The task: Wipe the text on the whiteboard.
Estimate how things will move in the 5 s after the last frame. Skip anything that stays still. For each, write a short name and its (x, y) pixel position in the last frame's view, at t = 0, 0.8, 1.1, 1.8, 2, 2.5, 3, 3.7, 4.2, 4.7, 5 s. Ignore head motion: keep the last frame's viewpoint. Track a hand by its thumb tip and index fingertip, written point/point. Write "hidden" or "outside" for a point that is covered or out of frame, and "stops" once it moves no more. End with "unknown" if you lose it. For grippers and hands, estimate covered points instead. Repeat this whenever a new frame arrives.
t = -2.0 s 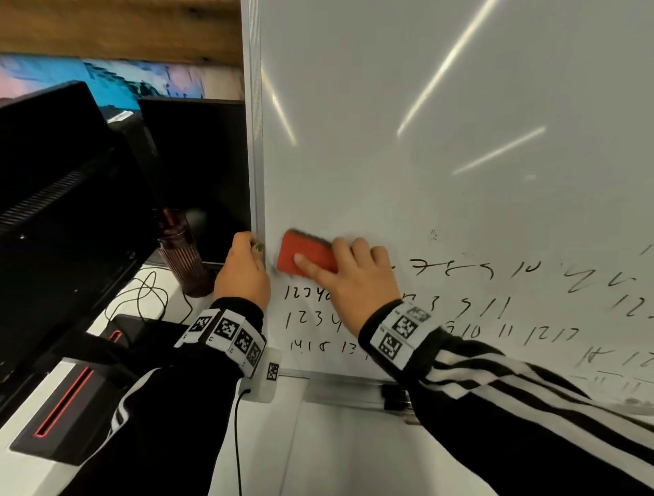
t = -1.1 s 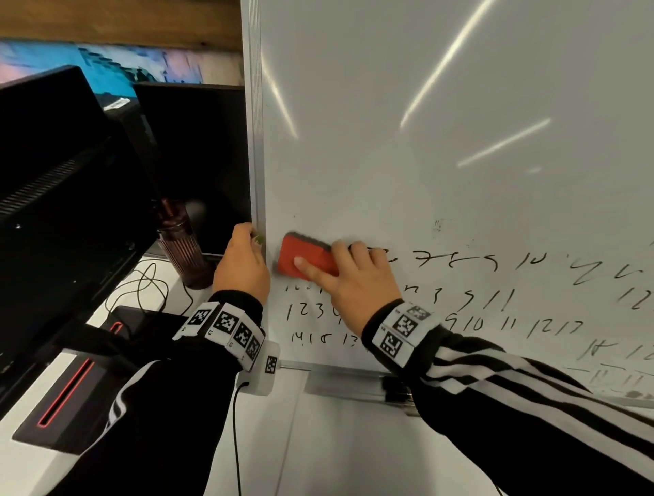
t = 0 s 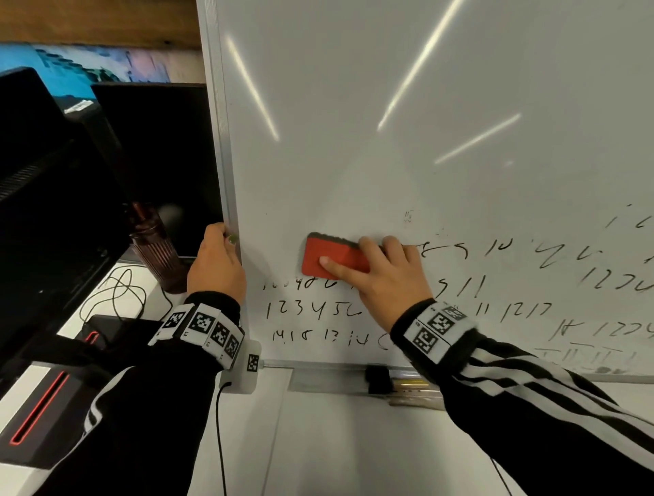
red whiteboard eraser: (335, 258) (428, 238) (463, 249) (469, 271) (521, 255) (543, 259) (548, 251) (548, 262) (556, 270) (557, 273) outside
left hand: (226, 239)/(228, 230) (226, 240)/(226, 231) (225, 243)/(225, 231) (235, 240)/(223, 221) (256, 240)/(223, 206) (443, 295)/(446, 255) (467, 289)/(470, 244) (463, 287)/(454, 240) (463, 285)/(453, 239) (463, 286)/(453, 239) (487, 287)/(474, 239)
right hand: (365, 276)/(330, 253) (434, 273)/(424, 228) (470, 282)/(460, 236) (480, 302)/(468, 257) (519, 290)/(524, 239) (542, 294)/(546, 242) (545, 289)/(550, 236) (555, 297)/(550, 249) (567, 304)/(558, 259) (569, 308)/(560, 261) outside

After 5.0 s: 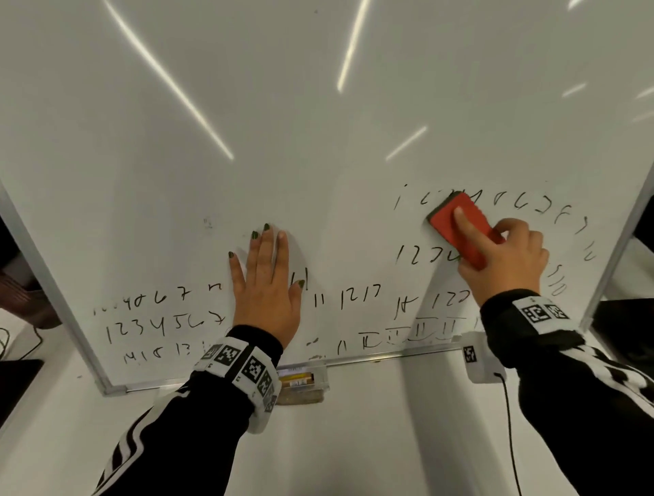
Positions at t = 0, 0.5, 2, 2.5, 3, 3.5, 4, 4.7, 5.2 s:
red whiteboard eraser: (465, 228) (482, 221) (459, 245) (476, 242) (498, 237) (560, 232) (574, 237) (507, 236) (553, 270)
left hand: (297, 279)/(281, 234) (366, 274)/(357, 229) (368, 272)/(353, 228) (368, 272)/(353, 229) (402, 274)/(383, 228) (443, 266)/(431, 224) (438, 267)/(429, 223) stops
right hand: (459, 260)/(461, 209) (477, 255)/(477, 202) (468, 278)/(456, 231) (484, 273)/(475, 226) (498, 267)/(497, 219) (549, 258)/(560, 211) (556, 262)/(579, 217) (493, 264)/(507, 216) (531, 270)/(587, 250)

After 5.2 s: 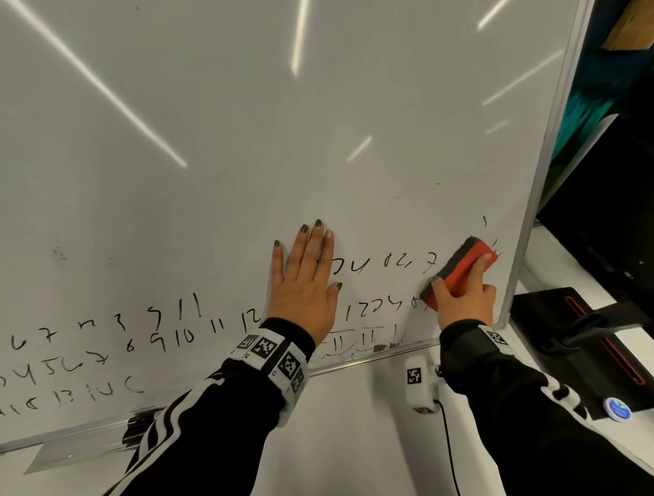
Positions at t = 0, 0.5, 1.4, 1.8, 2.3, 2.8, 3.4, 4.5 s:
red whiteboard eraser: (459, 272) (470, 277) (479, 296) (428, 253) (349, 276) (330, 276) (331, 294) (395, 280)
left hand: (333, 282)/(324, 235) (335, 282)/(325, 235) (333, 282)/(326, 235) (333, 283)/(326, 235) (291, 290)/(277, 240) (262, 293)/(250, 245) stops
right hand: (438, 274)/(488, 250) (456, 271)/(504, 257) (467, 285)/(514, 284) (411, 276)/(439, 225) (350, 311)/(343, 258) (346, 312)/(321, 264) (358, 323)/(319, 284) (394, 309)/(386, 264)

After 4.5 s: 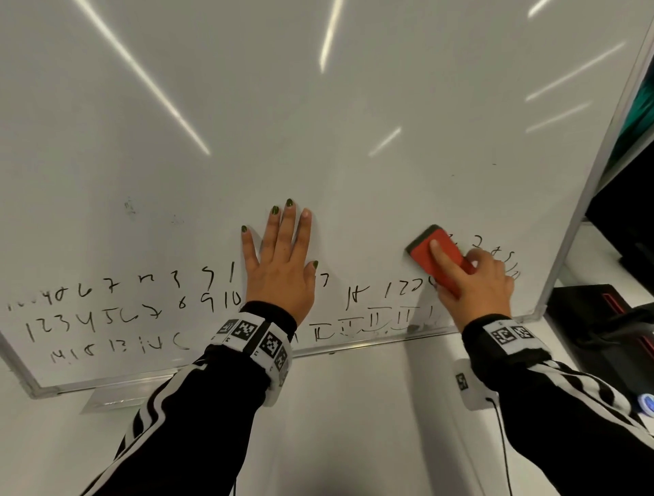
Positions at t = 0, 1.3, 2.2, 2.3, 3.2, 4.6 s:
red whiteboard eraser: (439, 260) (439, 265) (499, 278) (467, 275) (494, 284) (473, 298)
left hand: (310, 259)/(300, 211) (380, 292)/(383, 242) (377, 289)/(375, 240) (377, 290)/(375, 242) (375, 292)/(373, 243) (369, 292)/(372, 244)
right hand: (434, 288)/(433, 242) (438, 297)/(436, 249) (475, 298)/(508, 255) (454, 297)/(479, 252) (475, 283)/(527, 267) (459, 291)/(513, 292)

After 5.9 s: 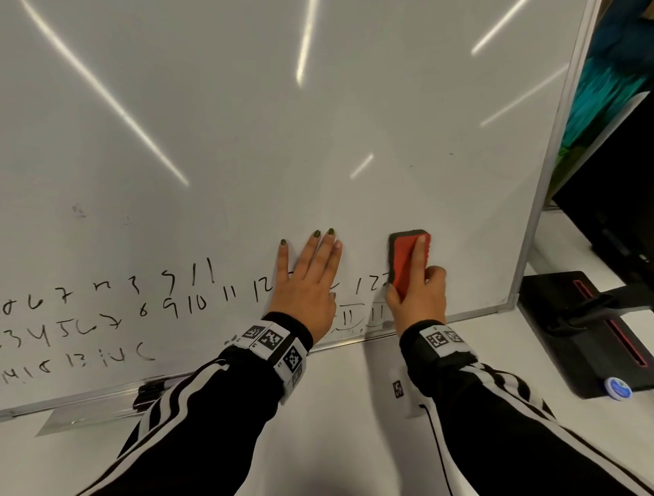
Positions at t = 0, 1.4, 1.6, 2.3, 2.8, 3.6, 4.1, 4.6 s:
red whiteboard eraser: (410, 263) (351, 300) (396, 278) (392, 282) (357, 269) (346, 271) (349, 265) (305, 264)
left hand: (334, 287)/(334, 237) (287, 300)/(318, 249) (287, 299)/(317, 247) (294, 296)/(317, 248) (262, 304)/(270, 253) (200, 284)/(183, 238) stops
right hand: (388, 280)/(431, 238) (373, 322)/(336, 289) (413, 302)/(381, 263) (404, 314)/(380, 268) (374, 297)/(345, 258) (372, 292)/(330, 263) (379, 282)/(334, 256) (333, 289)/(289, 254)

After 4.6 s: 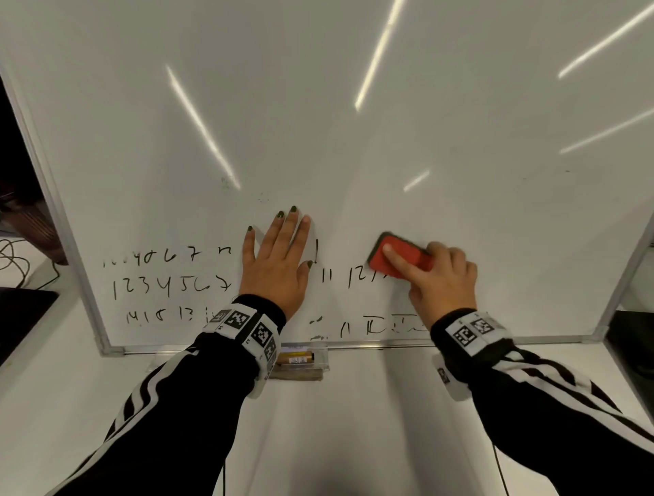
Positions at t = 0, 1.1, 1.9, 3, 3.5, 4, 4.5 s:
red whiteboard eraser: (401, 258) (374, 290) (361, 243) (328, 261) (307, 271) (284, 271) (280, 276)
left hand: (303, 261)/(300, 217) (299, 258)/(295, 215) (296, 255)/(295, 211) (248, 247)/(253, 206) (245, 245)/(252, 203) (238, 244)/(250, 203) (235, 243)/(248, 205)
right hand: (421, 286)/(390, 245) (399, 313)/(360, 281) (381, 271)/(350, 231) (351, 292)/(314, 250) (330, 302)/(296, 260) (307, 302)/(274, 258) (301, 307)/(271, 263)

